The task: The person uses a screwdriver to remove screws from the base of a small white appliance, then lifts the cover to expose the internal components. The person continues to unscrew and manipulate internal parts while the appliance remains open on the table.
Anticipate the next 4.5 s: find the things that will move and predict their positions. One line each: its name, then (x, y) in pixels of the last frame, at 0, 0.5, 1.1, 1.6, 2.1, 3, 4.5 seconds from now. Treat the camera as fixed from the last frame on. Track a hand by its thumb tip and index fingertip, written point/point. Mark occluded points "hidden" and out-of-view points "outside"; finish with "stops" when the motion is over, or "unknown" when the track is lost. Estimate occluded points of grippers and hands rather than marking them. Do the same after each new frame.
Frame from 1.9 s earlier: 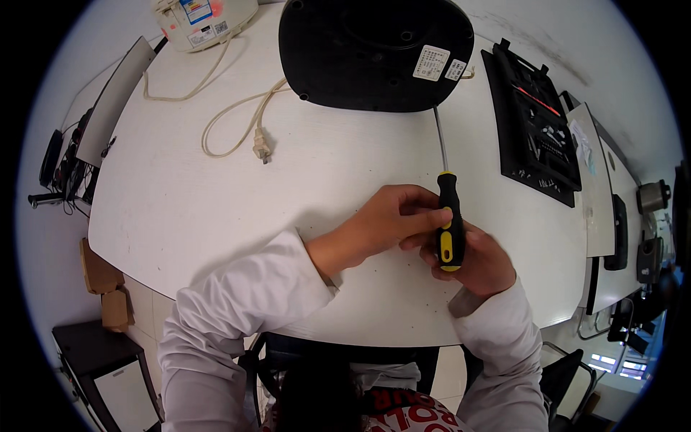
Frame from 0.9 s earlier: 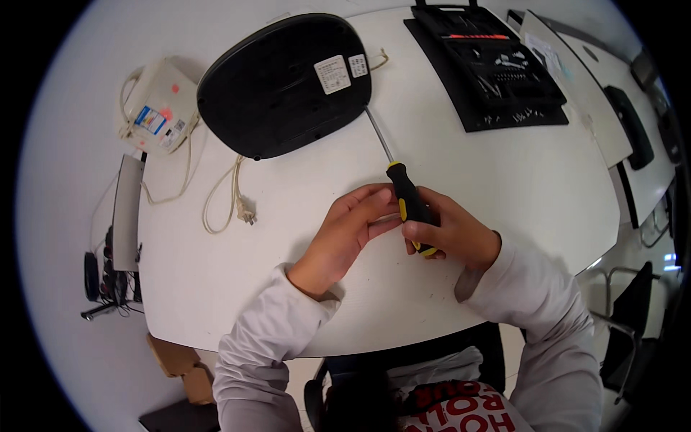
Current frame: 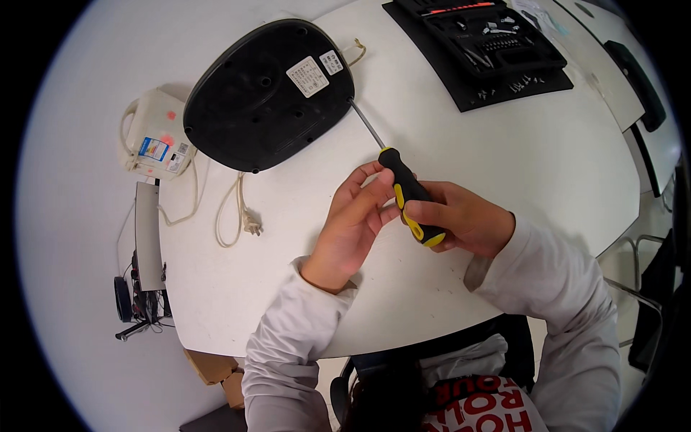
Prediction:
black and yellow screwdriver: (397, 171) (385, 169) (383, 174) (399, 174) (389, 170) (382, 184) (384, 181)
left hand: (376, 168)/(399, 166) (359, 158)/(394, 146) (367, 164)/(400, 146) (383, 164)/(410, 177) (366, 162)/(407, 162) (379, 173)/(396, 165) (366, 166)/(392, 158)
right hand: (400, 201)/(399, 218) (419, 186)/(397, 211) (417, 211)/(389, 216) (408, 210)/(412, 235) (415, 212)/(397, 212) (396, 233)/(389, 236) (401, 230)/(379, 222)

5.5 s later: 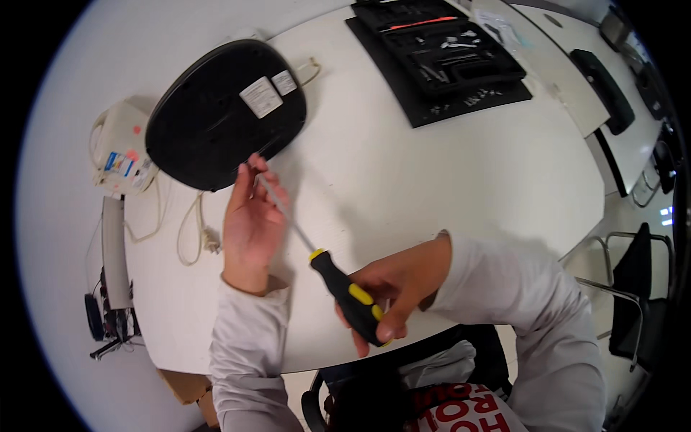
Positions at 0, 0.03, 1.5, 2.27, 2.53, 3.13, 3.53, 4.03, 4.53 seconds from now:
black and yellow screwdriver: (327, 268) (325, 267) (259, 236) (325, 257) (335, 222) (376, 147) (389, 128) (384, 121) (399, 110)
black base cover: (226, 114) (226, 114) (226, 114) (226, 114) (230, 114) (237, 142) (271, 200) (283, 212) (286, 213)
left hand: (240, 168)/(254, 158) (240, 168)/(252, 158) (501, 89)/(498, 88) (221, 38)/outside (200, 116)/(169, 87) (204, 169)/(184, 136) (262, 259)/(260, 241) (293, 281)/(291, 268) (295, 289)/(300, 275)
right hand: (384, 342)/(360, 326) (383, 343)/(359, 326) (350, 319)/(348, 329) (368, 318)/(339, 309) (370, 295)/(337, 279) (388, 202)/(361, 176) (398, 174)/(377, 153) (409, 150)/(382, 148) (407, 135)/(386, 129)

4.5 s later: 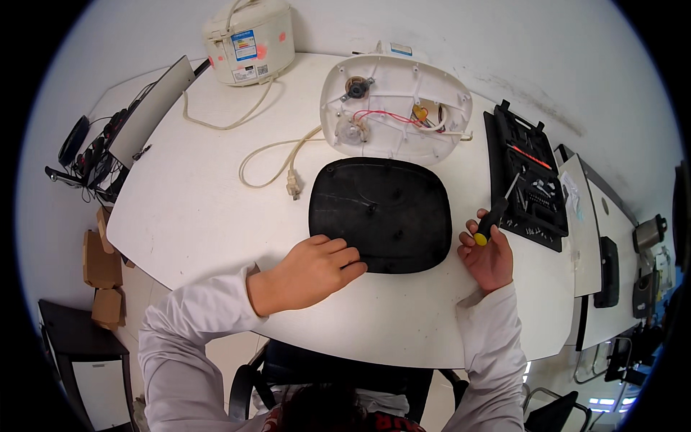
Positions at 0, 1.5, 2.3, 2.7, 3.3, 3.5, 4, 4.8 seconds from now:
black and yellow screwdriver: (499, 208) (493, 208) (492, 209) (493, 208) (519, 216) (524, 237) (467, 262) (437, 254)
black base cover: (380, 215) (377, 242) stops
white appliance body with wiring: (395, 109) (397, 97) (399, 141) (394, 141) (390, 139) (386, 139) (401, 144) (397, 147)
left hand: (343, 275)/(356, 268) (329, 95)/(335, 98) (321, 148)/(330, 143) (322, 155)/(330, 147) (338, 125)/(348, 111) (341, 128)/(350, 108) (387, 125)/(381, 90) (383, 127)/(384, 96)
right hand: (495, 227)/(480, 213) (481, 235)/(468, 220) (483, 236)/(468, 222) (485, 236)/(471, 222) (490, 248)/(491, 221) (502, 280)/(513, 249) (448, 321)/(488, 290) (426, 309)/(459, 277)

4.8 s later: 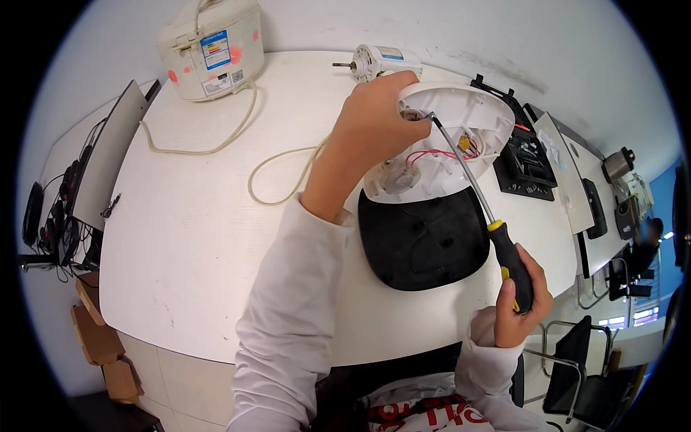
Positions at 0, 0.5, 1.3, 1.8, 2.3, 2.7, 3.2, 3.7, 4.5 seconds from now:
black and yellow screwdriver: (499, 232) (490, 238) (485, 236) (485, 231) (536, 255) (507, 209) (496, 212) (502, 197) (499, 212)
white appliance body with wiring: (439, 143) (439, 144) (438, 143) (439, 143) (466, 142) stops
left hand: (426, 124)/(414, 92) (424, 130)/(416, 94) (420, 131)/(410, 98) (420, 134)/(410, 97) (492, 251)/(551, 197) (509, 268)/(532, 248) (517, 283)/(536, 255) (517, 263)/(539, 244) (517, 271)/(535, 251)
right hand: (505, 279)/(521, 246) (481, 298)/(527, 285) (464, 324)/(485, 297) (486, 321)/(488, 326) (522, 297)/(543, 304) (505, 300)/(567, 295) (525, 315)/(532, 337) (537, 329)/(555, 337) (526, 314)/(536, 335)

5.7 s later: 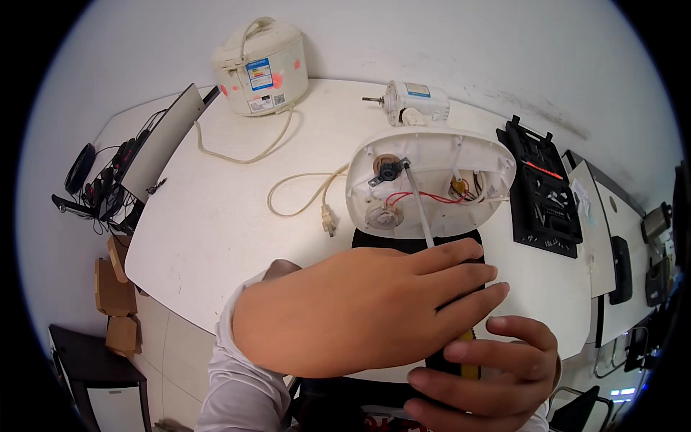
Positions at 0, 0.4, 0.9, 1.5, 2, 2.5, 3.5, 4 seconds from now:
black and yellow screwdriver: (430, 243) (461, 347) (473, 349) (478, 359) (436, 224) (479, 353) (471, 375) (453, 270)
left hand: (443, 306)/(476, 295) (437, 296)/(461, 288) (450, 285)/(473, 281) (447, 300)/(472, 289) (454, 298)/(479, 290) (453, 300)/(468, 289) (439, 305)/(465, 297) (379, 203)/(392, 182)
right hand: (443, 392)/(421, 402) (437, 396)/(453, 383) (454, 359)/(457, 386) (450, 378)/(433, 407) (435, 395)/(412, 416) (445, 396)/(440, 399) (429, 353)/(430, 382) (445, 360)/(438, 368)

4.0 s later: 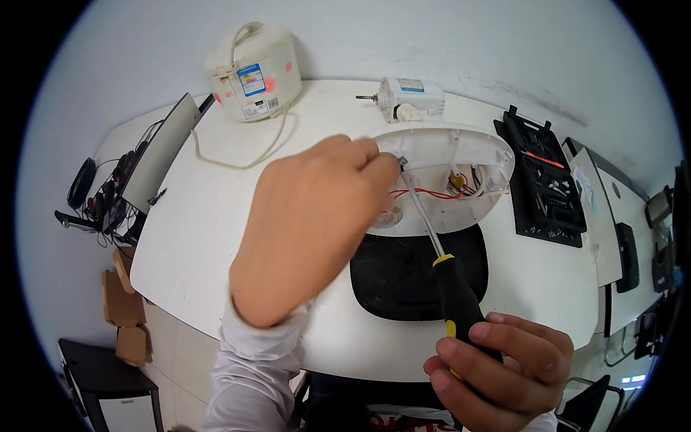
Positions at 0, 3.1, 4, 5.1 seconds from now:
black and yellow screwdriver: (448, 271) hidden (399, 297) (399, 296)
left hand: (373, 204)/(384, 181) (373, 243)/(373, 217) (368, 229)/(392, 205) (387, 255)/(396, 205)

